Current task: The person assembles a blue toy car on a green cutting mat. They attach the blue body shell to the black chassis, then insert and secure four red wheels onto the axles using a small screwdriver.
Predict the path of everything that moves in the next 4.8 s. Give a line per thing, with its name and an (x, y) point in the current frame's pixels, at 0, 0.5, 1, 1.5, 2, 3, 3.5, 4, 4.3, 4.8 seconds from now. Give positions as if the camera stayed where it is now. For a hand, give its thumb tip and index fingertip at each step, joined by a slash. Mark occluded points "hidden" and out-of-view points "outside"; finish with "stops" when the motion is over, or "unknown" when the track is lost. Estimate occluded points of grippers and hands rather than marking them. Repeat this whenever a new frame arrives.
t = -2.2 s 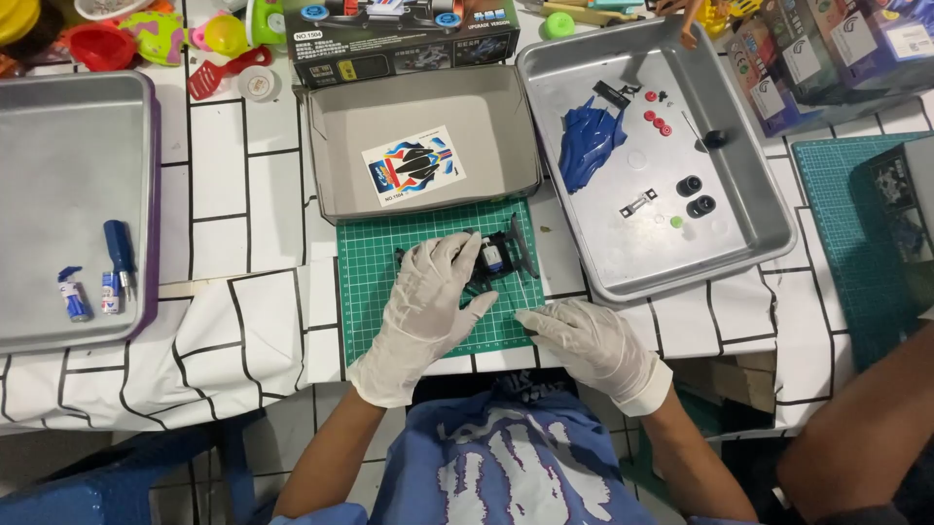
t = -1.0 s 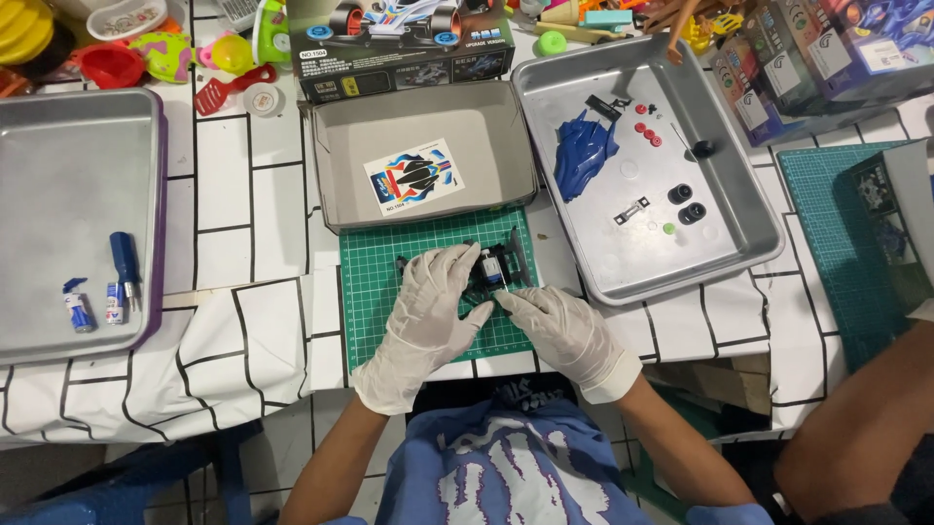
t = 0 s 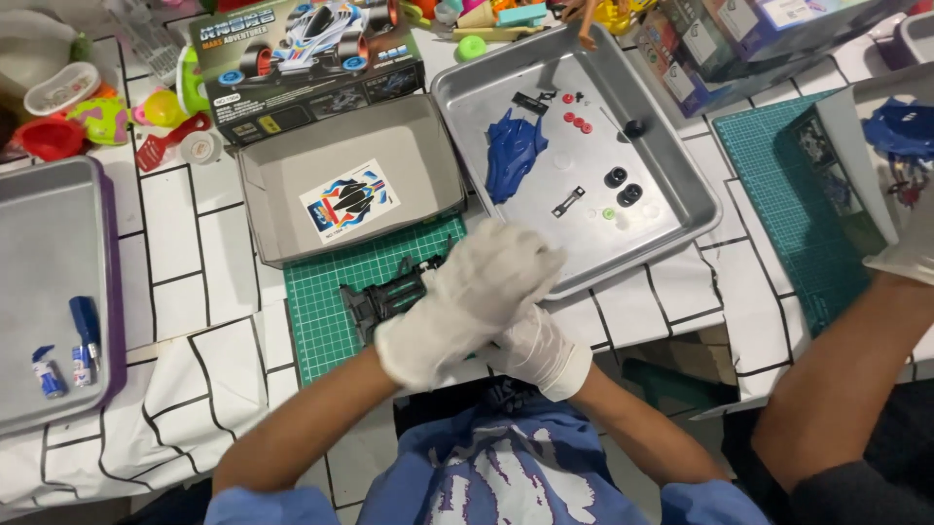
left hand: (563, 274)/(549, 266) (614, 212)/(612, 199) (423, 241)/(428, 239) (424, 263)/(422, 273) (436, 260)/(426, 267) (432, 262)/(426, 264) (431, 270)/(423, 266) (433, 266)/(421, 273) (433, 263)/(417, 273) (444, 305)/(426, 268)
right hand: (459, 329)/(466, 311) (460, 318)/(468, 310) (462, 320)/(446, 298) (463, 318)/(449, 303) (463, 319)/(454, 303) (463, 319)/(457, 306) (461, 322)/(456, 304) (466, 320)/(456, 304) (467, 318)/(455, 302) (469, 306)/(459, 301)

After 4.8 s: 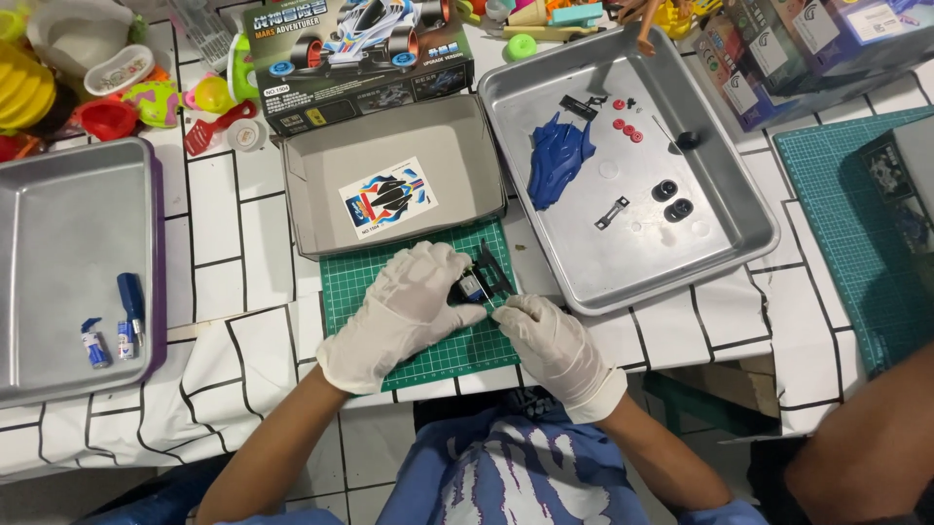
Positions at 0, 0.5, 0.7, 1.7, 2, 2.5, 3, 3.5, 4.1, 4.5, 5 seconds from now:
black toy car chassis: (452, 293) (453, 296) (453, 293) (447, 290) (442, 291) (440, 289) (439, 291) (447, 293) (441, 300) (428, 321) (432, 318)
metal axle with black wheel attached: (489, 299) (491, 312) (490, 310) (485, 309) (475, 310) (480, 307) (470, 310) (475, 306) (473, 322) hidden hidden
small green gear: hidden hidden hidden hidden hidden hidden hidden (464, 272) (468, 283) (463, 305) (469, 300)
black wheel: (677, 210) (677, 210) (677, 210) (677, 210) (677, 210) (677, 210) (677, 210) (634, 217) (569, 228) (475, 279) (475, 280)
left hand: (480, 313)/(463, 273) (483, 326)/(467, 270) (485, 329)/(467, 267) (479, 326)/(465, 262) (468, 325)/(461, 264) (484, 338)/(471, 260) (472, 328)/(465, 274) (469, 342)/(449, 251) (469, 340)/(463, 271) (449, 339)/(454, 292) (453, 340)/(461, 287)
right hand: (505, 315)/(496, 310) (489, 326)/(501, 308) (493, 324)/(509, 312) (475, 324)/(500, 314) (461, 336)/(488, 308) (485, 330)/(473, 248) (466, 321)/(463, 250) (607, 214)/(610, 188) (560, 233)/(550, 202) (474, 287)/(471, 263) (471, 286)/(471, 267)

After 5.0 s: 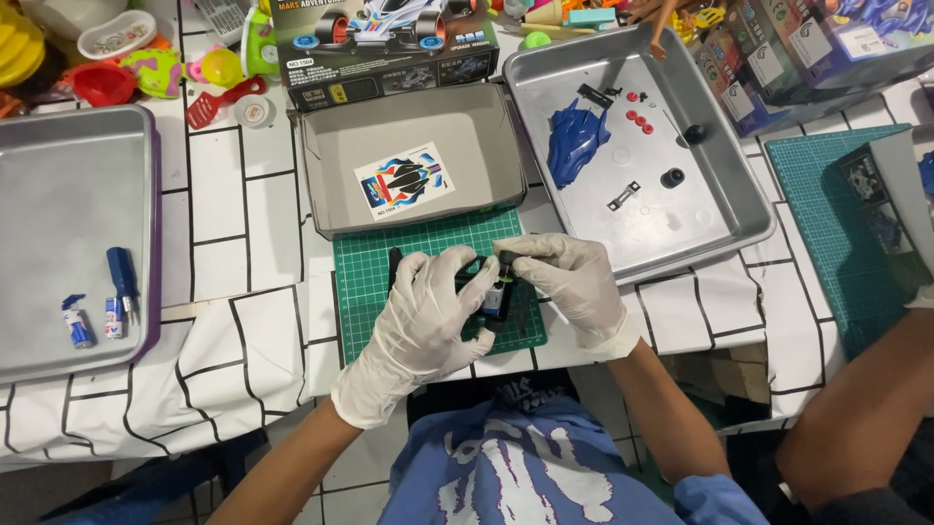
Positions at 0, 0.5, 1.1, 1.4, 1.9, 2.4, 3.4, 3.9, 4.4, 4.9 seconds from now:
small green gear: (502, 277) (501, 278) (486, 269) (485, 267) (494, 274) (498, 286) hidden hidden hidden hidden
black wheel: (508, 258) (506, 263) (491, 257) (488, 257) (500, 265) (507, 279) stops
black wheel: (671, 178) (671, 178) (671, 178) (671, 178) (671, 178) (690, 150) (565, 227) (544, 257) (525, 272) (519, 294)
thin metal axle: (673, 122) (673, 122) (673, 122) (673, 122) (673, 122) (632, 156) (526, 243) (520, 267) (514, 290) (505, 306)
left hand: (481, 318)/(498, 262) (484, 329)/(497, 263) (474, 324)/(484, 249) (471, 323)/(478, 243) (467, 321)/(484, 259) (447, 330)/(482, 267) (534, 255)/(523, 228) (468, 293)/(497, 292) (498, 299)/(509, 319) (496, 307)/(506, 313)
right hand: (503, 264)/(503, 245) (508, 265)/(508, 246) (477, 341)/(478, 221) (490, 322)/(473, 239) (582, 209)/(585, 178) (679, 157)/(677, 149) (514, 216)/(504, 207) (518, 268)/(527, 224) (524, 278)/(524, 250) (504, 300)/(514, 279)

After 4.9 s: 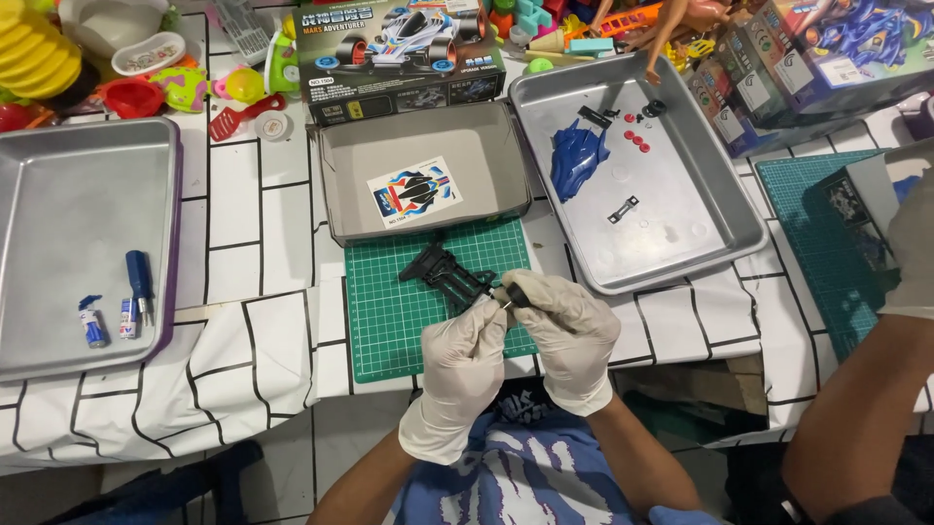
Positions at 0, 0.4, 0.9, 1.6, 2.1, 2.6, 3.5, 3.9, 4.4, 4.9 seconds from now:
small green gear: hidden (495, 295) (499, 316) (489, 306) (489, 306) (489, 306) (489, 306) (489, 306) (495, 310) (495, 312)
black wheel: (507, 291) (507, 291) (512, 313) (500, 304) (500, 304) (500, 304) (500, 304) (500, 304) (506, 309) hidden
black wheel: (518, 295) (576, 246) (526, 238) (512, 250) stops
thin metal axle: (505, 306) (563, 254) (499, 258) (500, 268) stops
left hand: (496, 308)/(505, 314) (444, 272)/(400, 248) (450, 302)/(427, 279) (433, 285)/(401, 258) (428, 299)/(403, 264) (414, 300)/(399, 265) (423, 289)/(424, 260) (419, 281)/(403, 261) (430, 281)/(417, 250) (439, 280)/(425, 249)
right hand: (504, 303)/(514, 282) (564, 257)/(582, 235) (519, 246)/(527, 226) (575, 198)/(578, 188) (618, 128)/(617, 113) (633, 133)/(631, 121) (668, 125)/(655, 126) (657, 101)/(651, 112) (497, 240)/(484, 227) (460, 257)/(460, 226)

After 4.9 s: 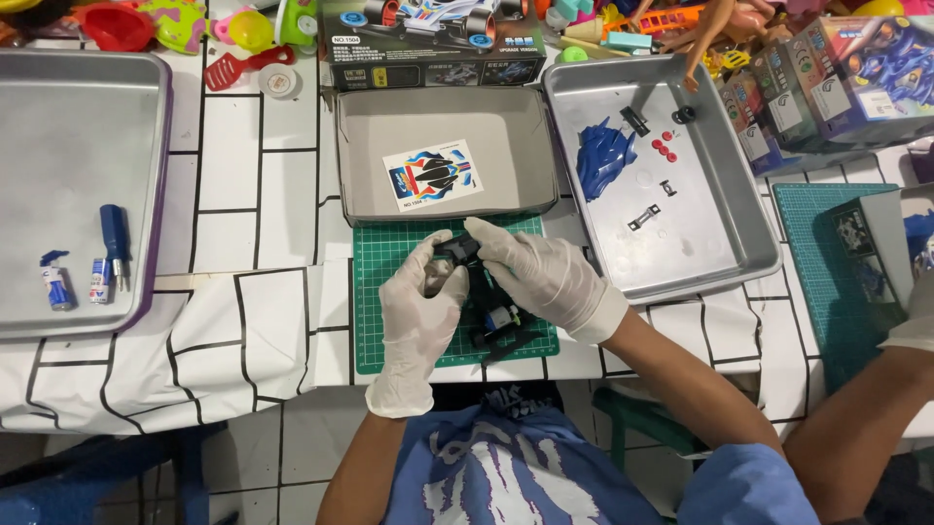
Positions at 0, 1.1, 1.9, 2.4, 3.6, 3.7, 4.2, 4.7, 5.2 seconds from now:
small green gear: (515, 314) (500, 326) stops
flat black plastic cover: (635, 121) (635, 121) (635, 121) (635, 121) (612, 136) (614, 136) hidden hidden hidden
left hand: (458, 274)/(444, 239) (453, 278)/(432, 225) (448, 277)/(423, 232) (455, 273)/(442, 247) (459, 274)/(447, 245) (458, 273)/(446, 244) (464, 273)/(462, 248) (465, 275)/(467, 257) (456, 266)/(462, 267)
right hand: (485, 252)/(494, 221) (489, 273)/(509, 201) (623, 180)/(621, 164) (653, 123)/(652, 108) (618, 159)/(614, 133) (618, 155)/(611, 135) (534, 236)/(515, 220) (496, 261)/(480, 244) (525, 251)/(512, 244)

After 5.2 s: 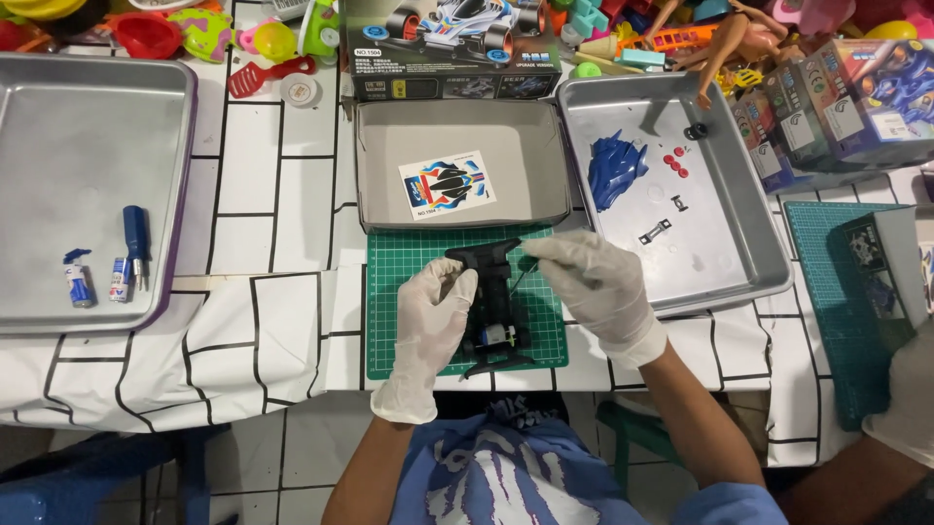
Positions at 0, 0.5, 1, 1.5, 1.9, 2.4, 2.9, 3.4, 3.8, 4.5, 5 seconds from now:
black toy car chassis: (492, 303) (495, 305) (499, 306) (502, 307) (513, 297) (515, 304) (501, 295) (507, 300) (502, 304) (484, 298) (486, 313)
small green gear: (512, 334) (511, 340) (517, 342) (525, 341) (540, 332) (543, 333) (524, 320) (536, 325) (530, 321) (519, 320) (504, 351)
black wheel: (522, 337) (523, 343) (529, 345) (537, 344) (552, 333) (556, 335) (536, 322) (548, 325) (542, 319) (531, 319) (515, 360)
black wheel: (527, 262) (527, 262) (527, 262) (527, 262) (527, 262) (527, 262) (527, 262) (527, 262) (527, 262) (556, 252) (573, 288)
thin metal axle: (517, 283) (517, 283) (517, 283) (517, 283) (517, 283) (517, 283) (517, 283) (517, 283) (517, 283) (527, 264) (536, 286)
small black plastic clip: (679, 203) (679, 203) (679, 203) (679, 203) (679, 203) (679, 203) (679, 203) (686, 199) (695, 202) (720, 211) (720, 211)
left hand: (468, 276)/(473, 277) (476, 281)/(477, 270) (480, 282)/(476, 264) (480, 278)/(477, 263) (484, 276)/(479, 261) (491, 276)/(489, 268) (472, 274)/(467, 252) (475, 289)/(470, 315) (479, 279)/(444, 270) (453, 282)/(443, 267) (464, 286)/(462, 255)
right hand: (537, 263)/(525, 256) (505, 274)/(516, 277) (509, 278)/(524, 276) (514, 273)/(524, 272) (517, 269)/(523, 263) (512, 265)/(521, 268) (560, 250)/(556, 233) (686, 213)/(687, 195) (628, 210)/(615, 186) (561, 273)/(554, 236) (575, 301)/(587, 271)

